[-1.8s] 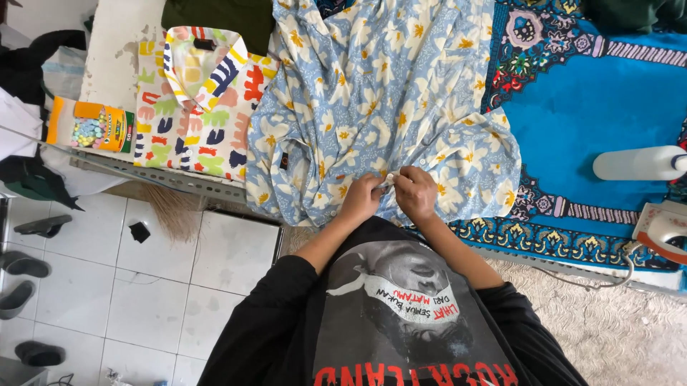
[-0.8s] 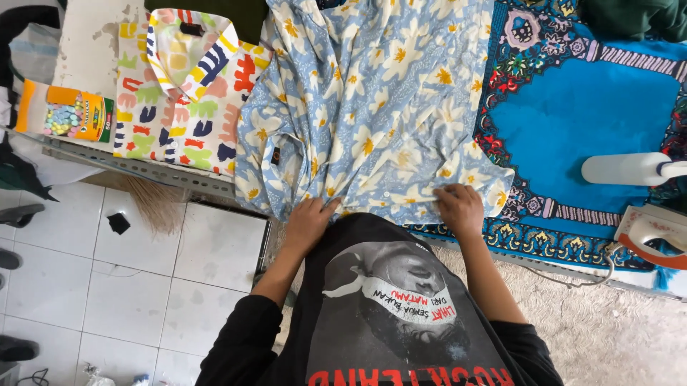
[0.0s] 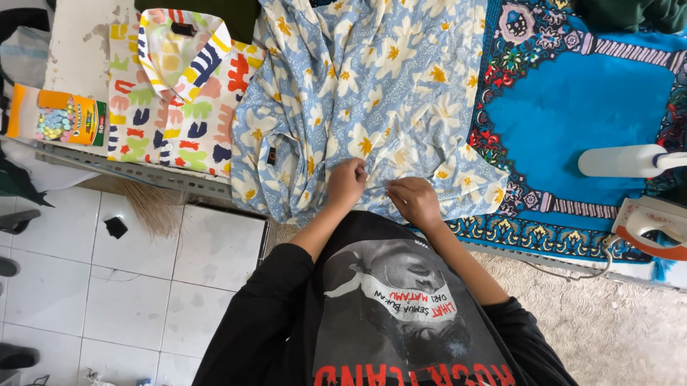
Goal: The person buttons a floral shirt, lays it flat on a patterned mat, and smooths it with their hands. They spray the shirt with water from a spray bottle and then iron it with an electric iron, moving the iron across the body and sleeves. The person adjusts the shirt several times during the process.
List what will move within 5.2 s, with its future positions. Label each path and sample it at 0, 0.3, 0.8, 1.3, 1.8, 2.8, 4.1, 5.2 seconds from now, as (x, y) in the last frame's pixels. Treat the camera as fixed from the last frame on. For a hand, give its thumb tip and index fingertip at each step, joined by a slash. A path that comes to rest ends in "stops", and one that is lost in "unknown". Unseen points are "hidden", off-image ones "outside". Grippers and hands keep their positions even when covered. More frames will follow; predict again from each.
left hand: (366, 174)/(364, 166) (374, 172)/(378, 157) (385, 175)/(386, 156) (383, 177)/(385, 160) (385, 181)/(385, 164) (380, 187)/(381, 175) (373, 199)/(382, 192) (381, 178)/(366, 169)
right hand: (387, 191)/(387, 190) (396, 179)/(391, 179) (393, 177)/(389, 177) (390, 181)/(393, 170) (390, 184)/(392, 171) (390, 189)/(392, 185) (386, 190)/(390, 204) (389, 198)/(391, 192)

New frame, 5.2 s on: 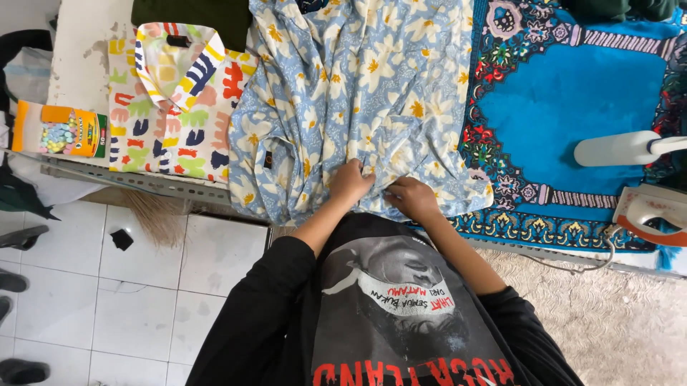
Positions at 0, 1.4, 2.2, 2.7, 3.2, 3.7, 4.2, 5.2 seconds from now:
blue floral shirt: (360, 109) (357, 108) (356, 110) (356, 110) (355, 110) (355, 108) (354, 103) (359, 134)
left hand: (378, 177)/(363, 169) (393, 184)/(401, 168) (390, 191)/(400, 172) (389, 193)/(396, 158) (389, 195)/(397, 174) (388, 195)/(397, 184) (356, 191)/(357, 170) (262, 240)/(275, 233)
right hand: (387, 196)/(389, 191) (404, 180)/(404, 187) (400, 185)/(400, 190) (399, 188)/(393, 178) (400, 187)/(398, 185) (403, 183)/(402, 184) (441, 166)/(449, 154) (478, 235)/(480, 244)

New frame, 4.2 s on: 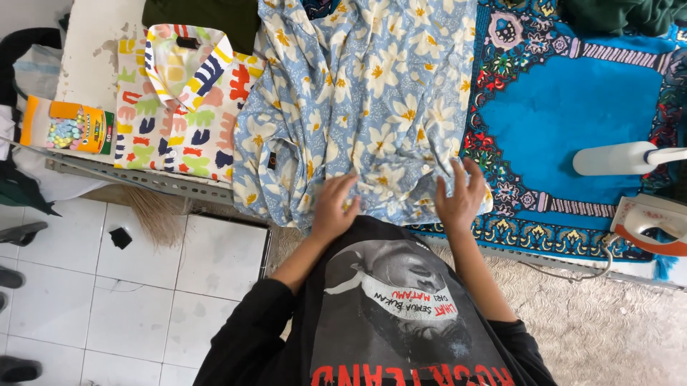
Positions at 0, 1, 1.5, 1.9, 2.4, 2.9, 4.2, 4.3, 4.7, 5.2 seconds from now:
blue floral shirt: (360, 109) (362, 139) (363, 115) (379, 91) (396, 64) (402, 93) (428, 52) (424, 57) (433, 57) (436, 54)
left hand: (359, 195)/(361, 174) (265, 242)/(277, 235) (203, 148)/(220, 133) unknown
right hand: (443, 172)/(451, 161) (478, 242)/(480, 251) (509, 169)/(497, 174) unknown

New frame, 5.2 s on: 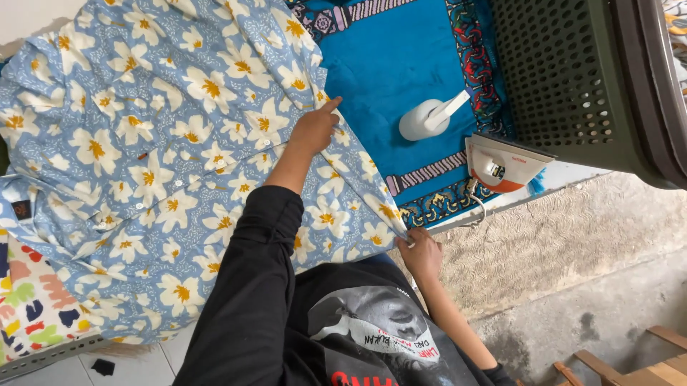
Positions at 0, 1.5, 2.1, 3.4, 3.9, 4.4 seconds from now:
blue floral shirt: (188, 166) (216, 133) (210, 138) stops
left hand: (329, 133)/(335, 129) (343, 103)/(349, 98) (337, 132)/(339, 129) (351, 94)/(358, 97) (363, 102)/(360, 96) (352, 99)/(360, 105)
right hand: (398, 239)/(406, 238) (427, 224)/(426, 221) (429, 224)/(434, 225) (428, 217)/(435, 217) stops

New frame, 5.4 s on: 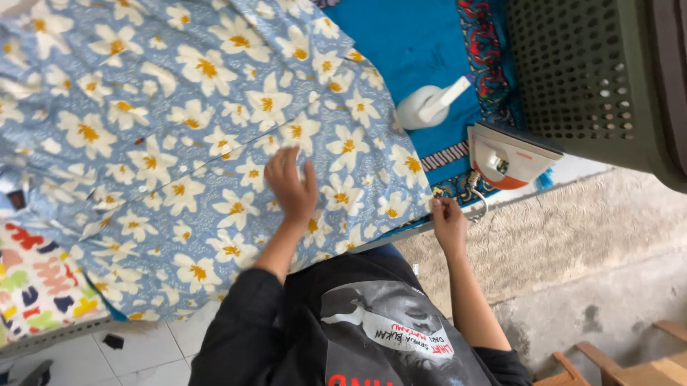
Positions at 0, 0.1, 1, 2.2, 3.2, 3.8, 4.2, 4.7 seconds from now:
blue floral shirt: (204, 150) (208, 156) (171, 179) (86, 40) (187, 166) (206, 172) (206, 184) (235, 146)
left hand: (306, 159)/(296, 144) (259, 219)/(242, 209) (77, 385)/(94, 348) unknown
right hand: (434, 202)/(435, 201) (429, 202)/(435, 201) (423, 220)/(413, 206) (463, 27)/outside (425, 182)/(426, 180) (442, 203)/(445, 204) (438, 205)/(442, 205) (431, 212)/(433, 210)

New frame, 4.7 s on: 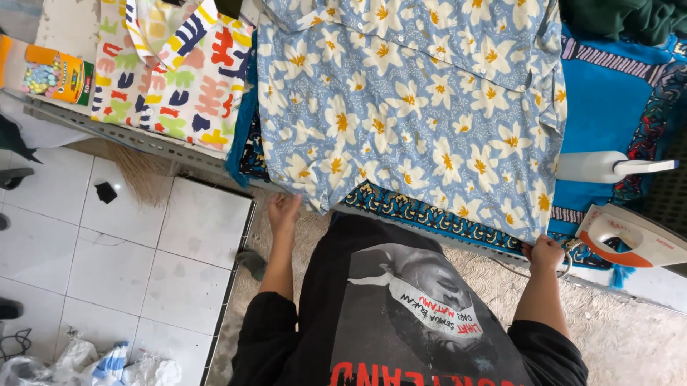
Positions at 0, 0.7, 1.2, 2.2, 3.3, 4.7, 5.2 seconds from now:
white spray bottle: (601, 167) (601, 167) (601, 167) (601, 167) (601, 167) (598, 161) (462, 208)
left hand: (295, 195)/(276, 192) (289, 174)/(285, 182) (258, 178)/(258, 174) (257, 118)/(258, 122) (281, 164)/(254, 154) (285, 204)/(286, 206) (293, 210)/(291, 209)
right hand: (545, 235)/(540, 236) (547, 235)/(543, 237) (552, 242)/(546, 242) (501, 226)/(520, 226) (522, 225)/(551, 227) (613, 145)/(659, 153) (457, 214)/(461, 195)

